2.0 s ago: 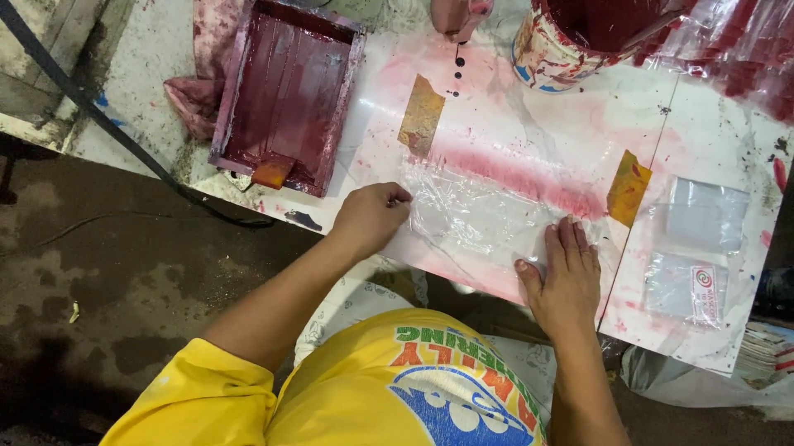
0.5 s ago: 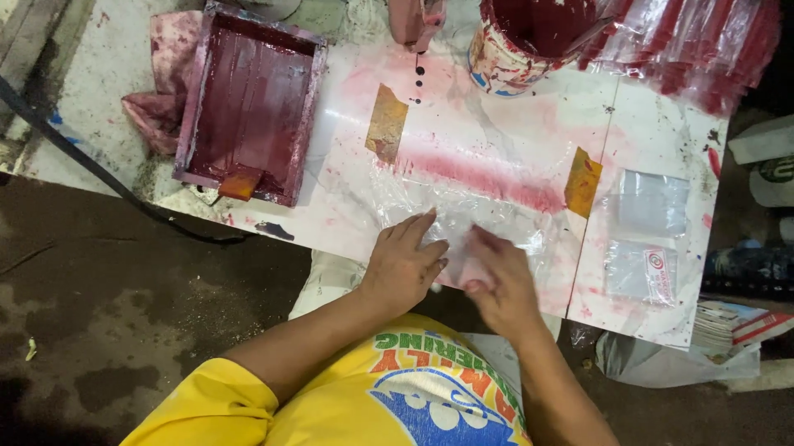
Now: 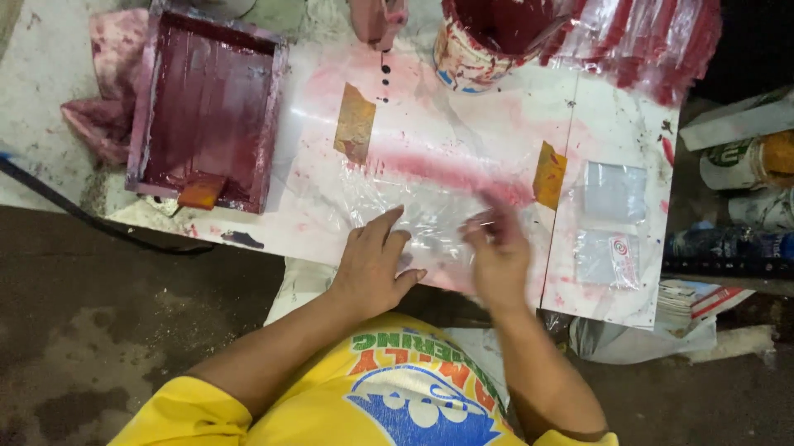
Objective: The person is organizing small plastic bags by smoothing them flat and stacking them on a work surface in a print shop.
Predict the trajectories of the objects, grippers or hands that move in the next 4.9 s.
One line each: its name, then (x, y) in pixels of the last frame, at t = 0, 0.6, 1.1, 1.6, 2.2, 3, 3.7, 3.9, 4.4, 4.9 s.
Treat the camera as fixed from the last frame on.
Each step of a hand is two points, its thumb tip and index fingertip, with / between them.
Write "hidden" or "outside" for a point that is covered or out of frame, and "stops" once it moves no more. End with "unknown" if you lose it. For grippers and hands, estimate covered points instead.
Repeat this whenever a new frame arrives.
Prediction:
crinkled clear plastic bag: (453, 225) (750, 189) outside (782, 100) (595, 183) (586, 174) stops
left hand: (420, 271)/(407, 239) (415, 264)/(409, 233) (415, 261)/(410, 234) (413, 260)/(409, 231) (417, 266)/(413, 235) (417, 266)/(424, 230) (422, 277)/(415, 230) (403, 265)/(386, 210) (353, 195)/(353, 171) (341, 190)/(337, 179)
right hand: (471, 228)/(486, 191) outside outside outside (633, 223)/(683, 211) (533, 252)/(547, 232) (462, 261)/(486, 225) (461, 265)/(490, 227) (477, 268)/(506, 229) (503, 232)/(512, 215)

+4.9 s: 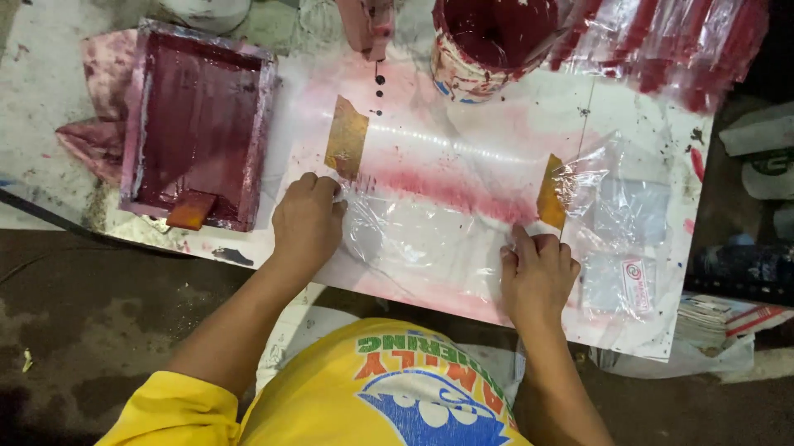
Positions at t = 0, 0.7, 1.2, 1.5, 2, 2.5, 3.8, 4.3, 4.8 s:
left hand: (336, 205)/(332, 193) (336, 202)/(337, 197) (337, 198)/(334, 199) (336, 198)/(331, 200) (414, 259)/(415, 226) (384, 253)/(352, 198) (374, 312)/(356, 249) (366, 315)/(340, 253) (341, 223)/(346, 204)
right hand: (506, 249)/(516, 231) (424, 228)/(433, 194) (443, 222)/(468, 186) (443, 220)/(474, 184) (440, 220)/(468, 183) (447, 216)/(468, 182) (349, 242)/(336, 211) (350, 238)/(344, 201) (361, 238)/(350, 196)

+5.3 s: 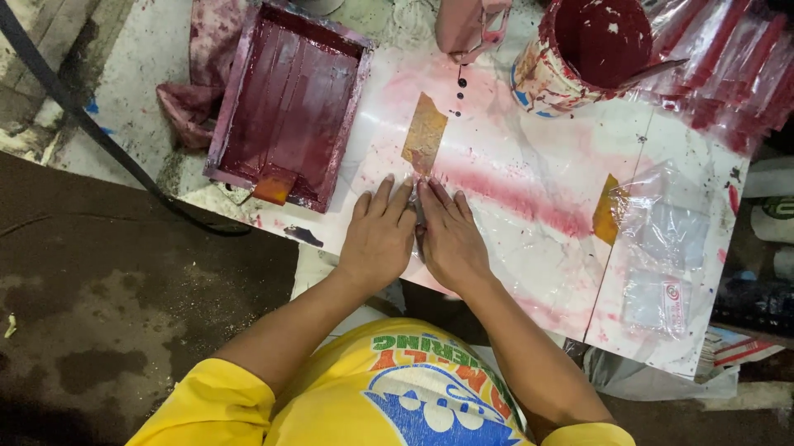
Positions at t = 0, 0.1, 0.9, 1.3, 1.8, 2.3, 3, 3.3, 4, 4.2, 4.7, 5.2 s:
left hand: (413, 222)/(411, 213) (411, 224)/(409, 211) (412, 231)/(404, 205) (412, 231)/(404, 203) (399, 231)/(400, 200) (527, 312)/(512, 237) (431, 252)/(392, 194) (464, 312)/(453, 248) (443, 327)/(442, 269) (445, 324)/(444, 267) (445, 321)/(445, 266) (445, 313)/(429, 259)
right hand: (422, 229)/(423, 185) (422, 229)/(422, 186) (446, 283)/(473, 225) (494, 278)/(530, 229) (506, 274)/(542, 230) (515, 269)/(546, 229) (514, 267)/(544, 230) (512, 270)/(543, 229) (437, 279)/(443, 221) (451, 269)/(459, 210) (452, 277)/(463, 220) (423, 266)/(425, 213)

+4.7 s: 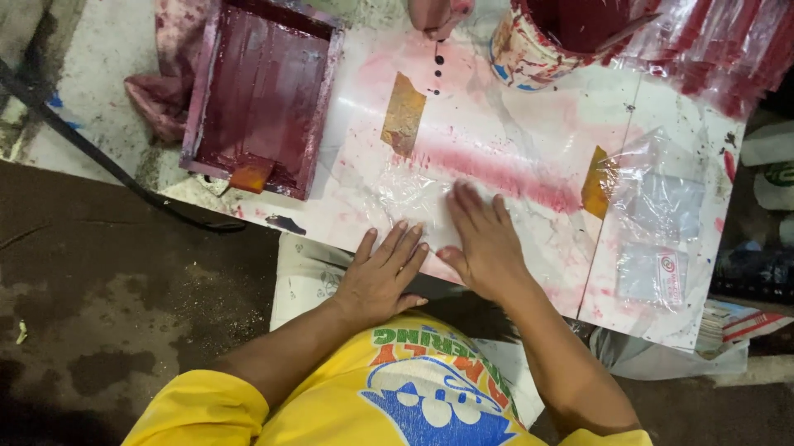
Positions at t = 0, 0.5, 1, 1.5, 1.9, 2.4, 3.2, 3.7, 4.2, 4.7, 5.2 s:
left hand: (431, 301)/(429, 245) (431, 292)/(413, 239) (416, 287)/(398, 235) (416, 290)/(401, 231) (416, 289)/(400, 235) (444, 256)/(427, 196) (434, 241)/(400, 179) (395, 183)/(387, 160) (393, 165)/(386, 170) (383, 156)/(383, 157) (379, 150)/(376, 150)
right hand: (435, 256)/(447, 198) (406, 246)/(408, 193) (381, 267)/(375, 207) (399, 247)/(397, 198) (393, 238)/(396, 189) (433, 268)/(453, 216) (513, 261)/(550, 220) (561, 249)/(580, 230) (563, 244)/(581, 232) (543, 258)/(555, 244) (559, 258)/(580, 242)

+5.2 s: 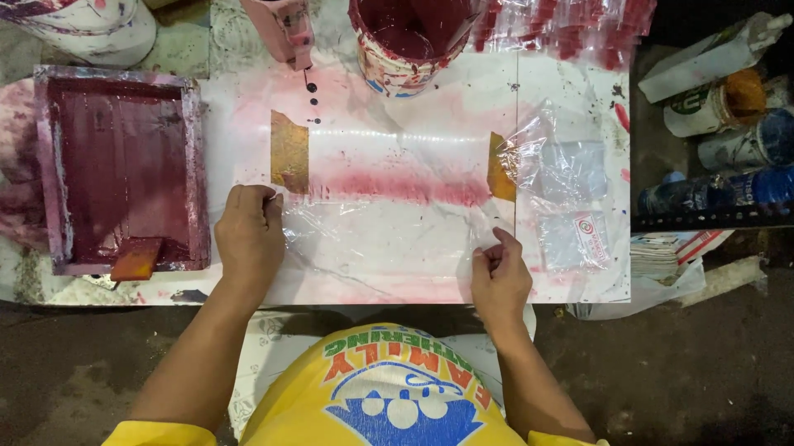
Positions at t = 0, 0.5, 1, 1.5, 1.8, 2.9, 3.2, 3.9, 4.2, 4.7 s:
left hand: (273, 198)/(270, 198) (274, 197)/(263, 188) (391, 283)/(384, 240) (397, 294)/(387, 240) (383, 288)/(360, 232) (395, 290)/(369, 231) stops
right hand: (482, 253)/(496, 233) (482, 249)/(488, 238) (486, 254)/(481, 240) (486, 252)/(482, 241) (485, 252)/(482, 241) (485, 250)/(485, 236) (478, 251)/(483, 237) (472, 250)/(483, 236) (472, 250)/(484, 237) (492, 262)/(497, 235)

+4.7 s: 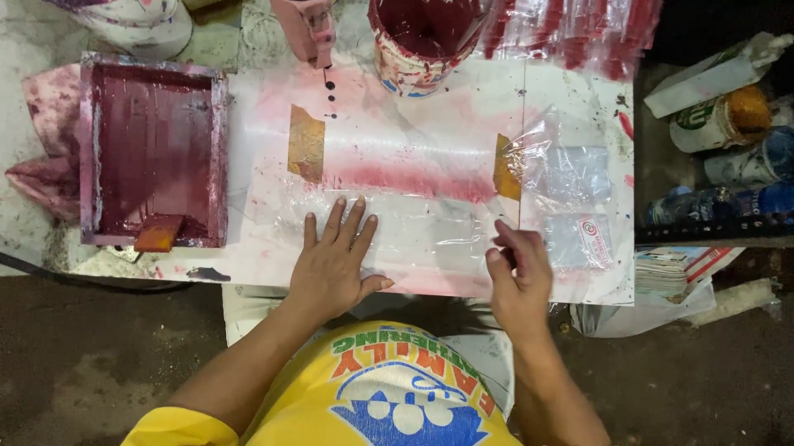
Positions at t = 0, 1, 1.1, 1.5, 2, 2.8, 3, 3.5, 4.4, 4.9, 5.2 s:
left hand: (396, 281)/(373, 222) (391, 287)/(371, 220) (394, 285)/(374, 220) (398, 286)/(374, 222) (396, 283)/(373, 221) (341, 255)/(300, 206) (333, 271)/(311, 240) (307, 266)/(284, 243) (364, 249)/(334, 208) (348, 238)/(325, 205) (348, 238)/(324, 206)
right hand: (493, 248)/(499, 221) (501, 258)/(466, 193) (533, 198)/(510, 162) (443, 262)/(463, 224) (441, 264)/(462, 225) (440, 266)/(462, 226) (439, 268)/(462, 226) (439, 268)/(463, 228) (440, 266)/(462, 226) stops

